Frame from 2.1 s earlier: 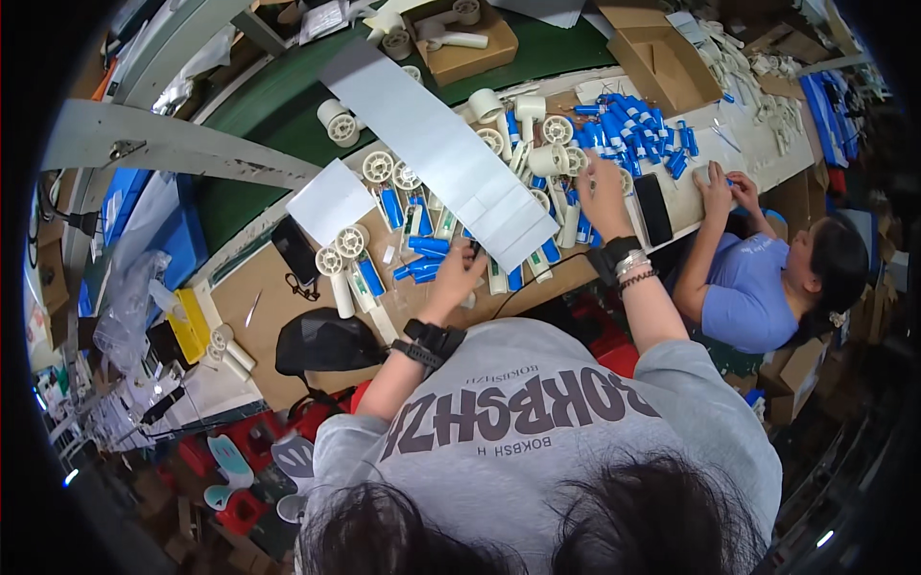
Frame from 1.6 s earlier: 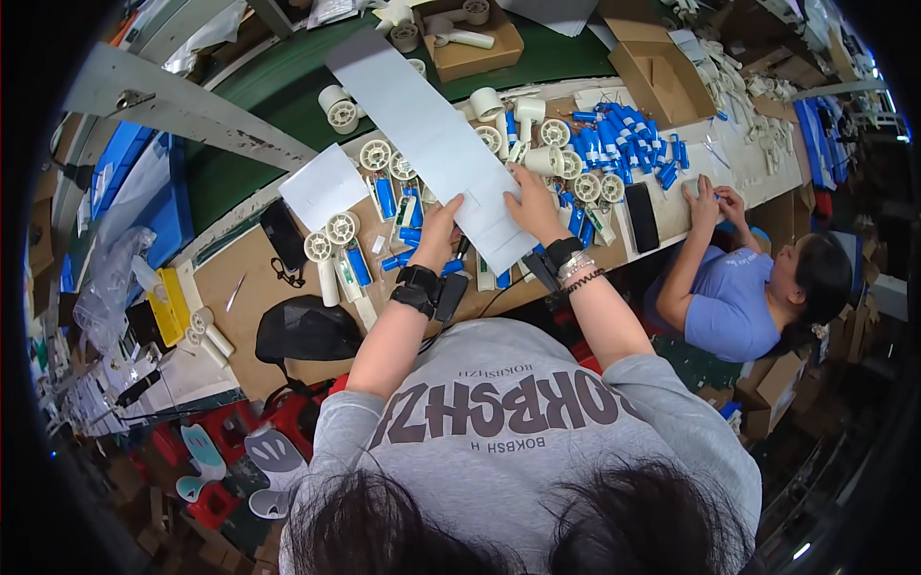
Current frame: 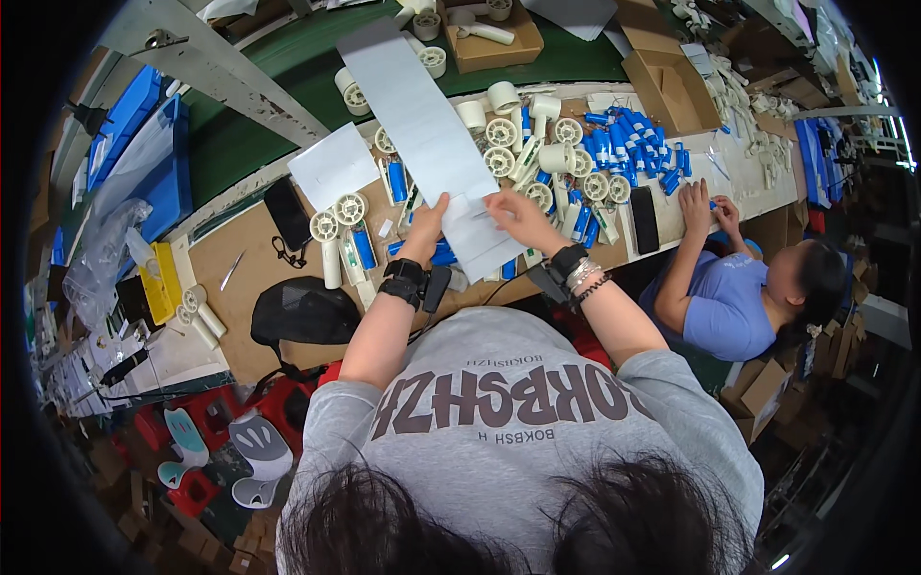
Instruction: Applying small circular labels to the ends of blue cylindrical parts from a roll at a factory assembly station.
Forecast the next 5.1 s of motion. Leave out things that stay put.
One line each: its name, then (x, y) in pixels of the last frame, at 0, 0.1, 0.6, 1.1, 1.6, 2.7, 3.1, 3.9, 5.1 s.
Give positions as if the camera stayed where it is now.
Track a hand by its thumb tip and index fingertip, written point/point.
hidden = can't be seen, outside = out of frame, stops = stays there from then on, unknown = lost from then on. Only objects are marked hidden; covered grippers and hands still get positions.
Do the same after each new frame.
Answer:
blue cylindrical battery: hidden hidden (405, 245) (413, 239) (456, 227) (438, 189) (450, 188) (452, 194) (438, 191)
small white label: (481, 208) (492, 208) (497, 231) (506, 217) (532, 134) (494, 214) (465, 242) (460, 237) (477, 219)
left hand: (449, 193)/(455, 201) (452, 205)/(454, 214) (457, 263)/(454, 247) (414, 240)/(417, 229) (455, 244)/(456, 215) (402, 165)/(450, 157) (416, 167)/(459, 153) (422, 176)/(466, 157) (403, 204)/(429, 154)
right hand: (486, 215)/(487, 209) (506, 211)/(505, 210) (509, 231)/(508, 229) (518, 226)/(517, 217) (497, 205)/(528, 151) (526, 213)/(528, 202) (492, 235)/(492, 224) (484, 229)/(484, 218) (476, 236)/(490, 213)

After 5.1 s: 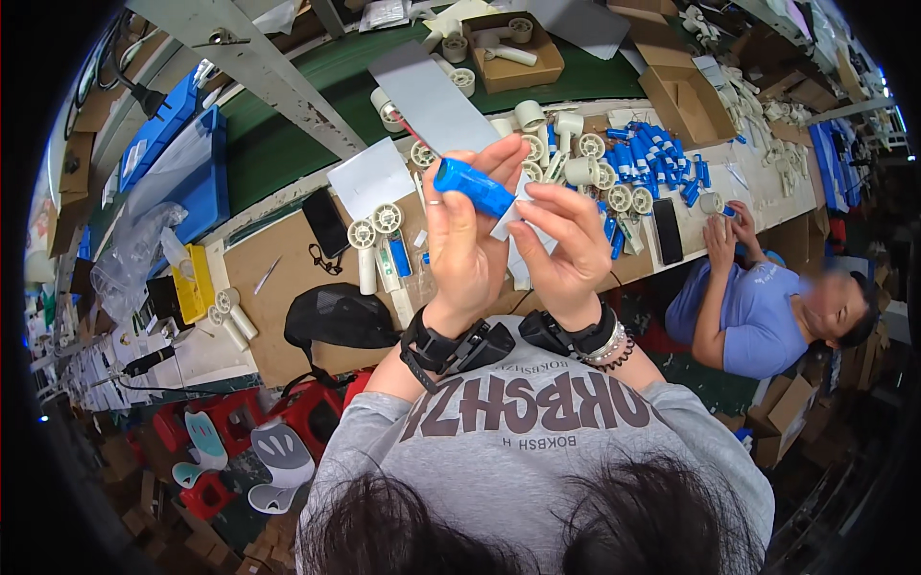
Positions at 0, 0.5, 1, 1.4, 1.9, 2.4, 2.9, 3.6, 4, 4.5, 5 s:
long white label backing sheet: (463, 147) (463, 147) (463, 147) (463, 147) (463, 147) (463, 147) (463, 147) (469, 159) (480, 152) stops
blue cylindrical battery: (475, 188) (477, 196) (478, 197) (503, 199) (533, 197) (651, 158) hidden hidden hidden hidden hidden
small white label: (511, 211) hidden hidden hidden (546, 214) hidden hidden hidden hidden hidden hidden
left hand: (447, 190)/(469, 150) (444, 203)/(466, 158) (468, 195)/(474, 160) (501, 196)/(488, 172) (537, 193)/(524, 172) (503, 235)/(492, 220) (495, 245)/(482, 244) (478, 210)/(491, 206) (484, 207)/(496, 205) (502, 212)/(512, 211) (501, 212)/(512, 211)
right hand: (510, 228)/(522, 205) (493, 229)/(505, 207) (484, 225)/(504, 191) (503, 224)/(513, 194) (539, 220)/(540, 213) (644, 156)/(657, 165) (614, 179)/(618, 166) (513, 215)/(507, 198) (516, 211)/(513, 203) (540, 215)/(540, 211) (532, 213)/(530, 207)

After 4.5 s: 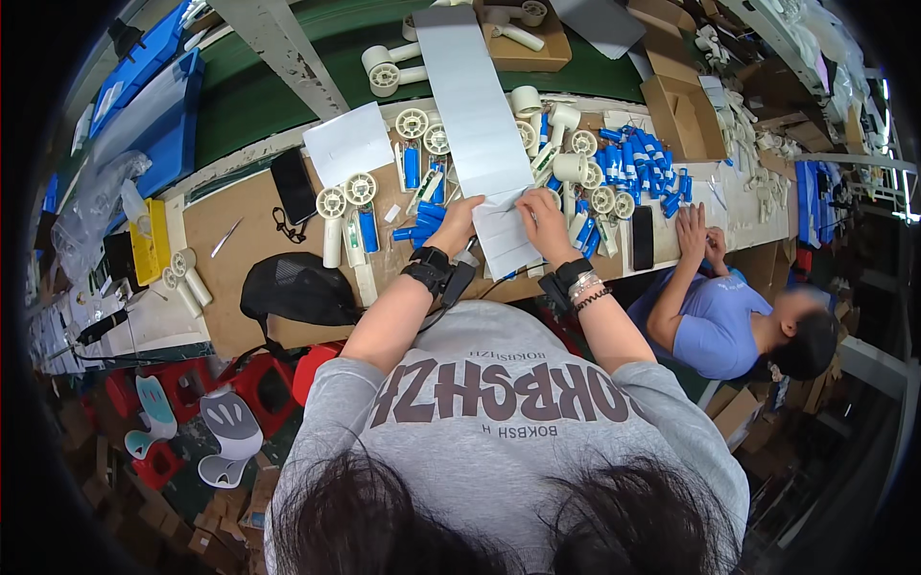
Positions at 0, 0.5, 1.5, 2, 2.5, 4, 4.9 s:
blue cylindrical battery: (410, 233) (410, 233) (406, 230) (459, 226) (476, 191) hidden (459, 182)
small white label: (507, 200) (497, 200) (513, 205) (495, 196) (499, 166) (474, 224) (473, 223)
left hand: (482, 196)/(491, 196) (480, 195)/(492, 195) (426, 233)/(425, 218) (445, 236)/(449, 216) (452, 195)/(458, 163) unknown
right hand: (522, 206)/(522, 201) (514, 202)/(512, 195) (529, 203)/(525, 198) (504, 225)/(501, 212) (495, 220)/(497, 202) (498, 215)/(530, 198) (494, 211)/(526, 198)

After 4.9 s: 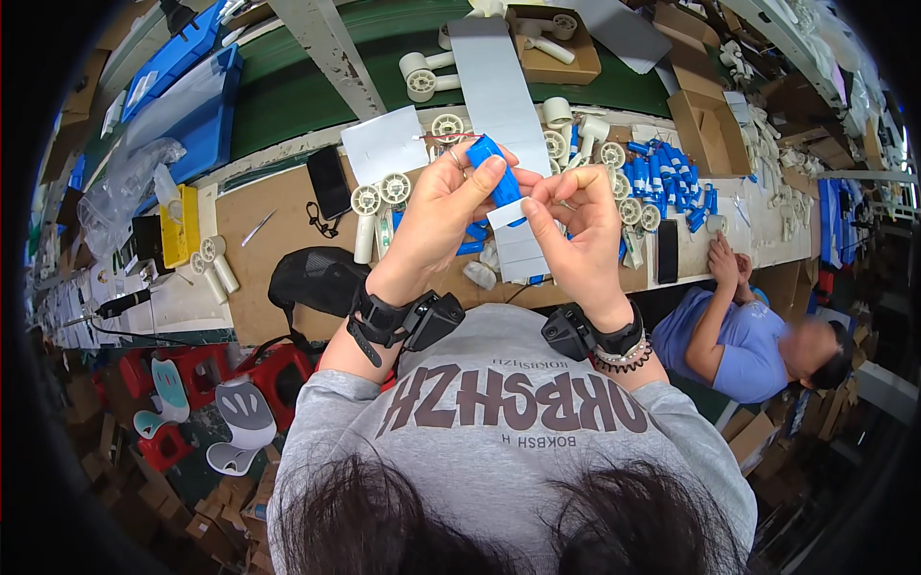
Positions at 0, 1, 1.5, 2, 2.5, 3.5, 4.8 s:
long white label backing sheet: (507, 141) (507, 141) (507, 141) (507, 141) (507, 141) (508, 150) (486, 148)
blue cylindrical battery: (495, 175) (487, 165) (498, 168) (599, 180) (667, 173) hidden hidden
small white label: (507, 216) (527, 177) (523, 183) (604, 193) hidden hidden hidden
left hand: (494, 154)/(513, 159) (478, 157)/(493, 140) (486, 156)/(496, 147) (540, 200)/(534, 183) (473, 235)/(470, 229) (494, 207)/(503, 206) unknown
right hand: (526, 206)/(557, 194) (519, 191)/(538, 170) (511, 195)/(533, 167) (597, 196)/(607, 188) (665, 171)/(674, 171) (545, 224)/(551, 202) (514, 221)/(515, 212)

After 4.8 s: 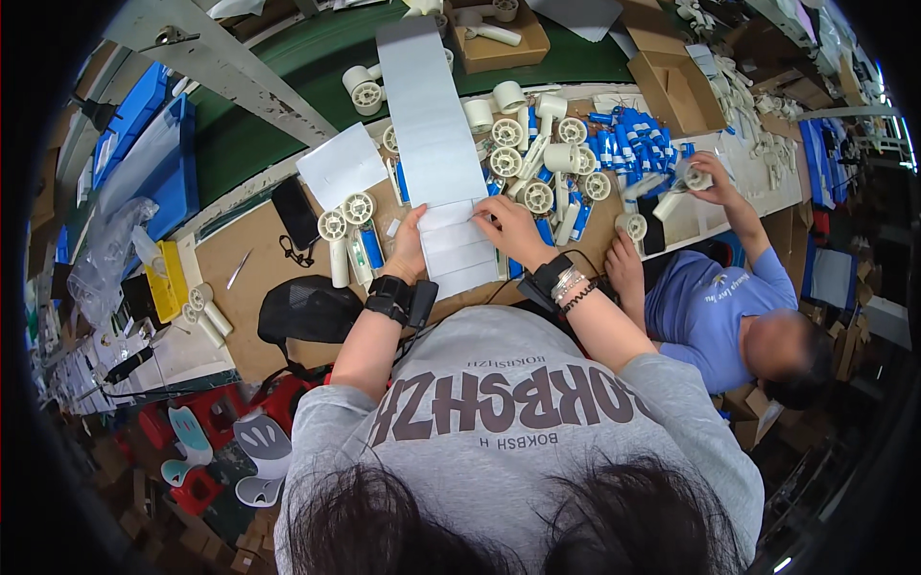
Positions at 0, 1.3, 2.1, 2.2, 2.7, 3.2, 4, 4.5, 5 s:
long white label backing sheet: (436, 152) (459, 146) stops
blue cylindrical battery: hidden (428, 247) (452, 235) (459, 226) (491, 207) (484, 197) (472, 211) (464, 209) (462, 211)
small white label: (463, 211) (499, 223) (476, 178) (487, 174) (511, 179) (507, 170) (492, 248) (484, 241) (482, 247)
right hand: (479, 220)/(479, 211) (506, 231)/(504, 224) (476, 241)/(488, 190) (483, 231)/(499, 181) (526, 202)/(511, 185) (526, 203)/(507, 178) (511, 244)/(514, 237) (501, 235)/(505, 231) (499, 231)/(504, 223)

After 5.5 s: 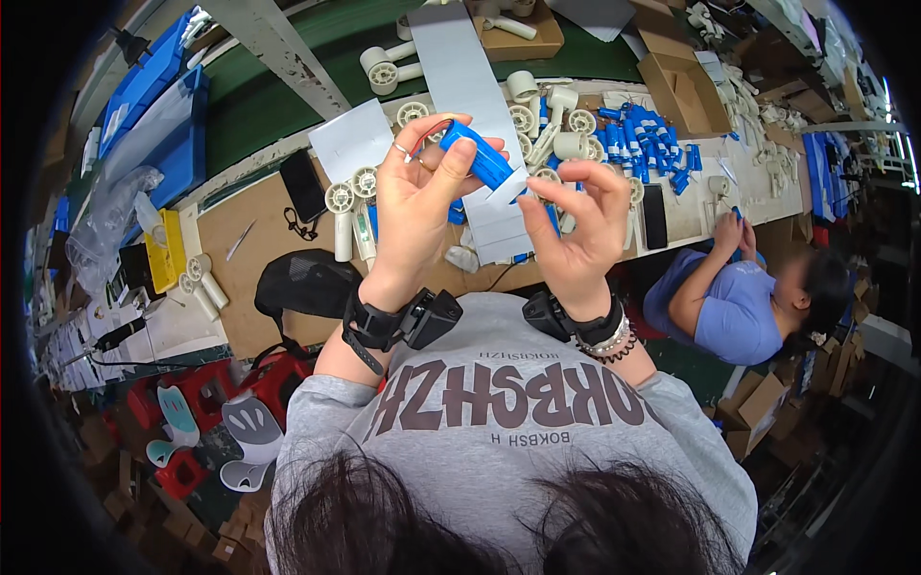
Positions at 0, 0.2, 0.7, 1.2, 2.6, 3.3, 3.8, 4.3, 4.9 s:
long white label backing sheet: (472, 125) (472, 125) (472, 125) (472, 125) (472, 125) (472, 125) (472, 133) (484, 134) (491, 133)
blue cylindrical battery: (479, 155) (487, 156) (488, 159) (501, 162) hidden hidden hidden hidden hidden
small white label: (509, 187) (519, 182) (527, 173) (527, 176) hidden hidden hidden hidden hidden
small white label: hidden hidden hidden hidden hidden (508, 187) (495, 192) (511, 197) (535, 212)
left hand: (470, 140)/(469, 121) (478, 145)/(472, 121) (480, 154)/(469, 125) (493, 154)/(479, 136) outside (447, 182)/(426, 169) (465, 182)/(470, 181) (477, 185)/(480, 185) (455, 218)/(445, 212)
right hand: (524, 198)/(538, 179) (519, 196)/(533, 179) (508, 192)/(530, 165) (515, 186)/(530, 162) (533, 185)/(535, 159) (513, 191)/(508, 157) (515, 199)/(509, 178) (529, 201)/(527, 193) (545, 218)/(546, 212)

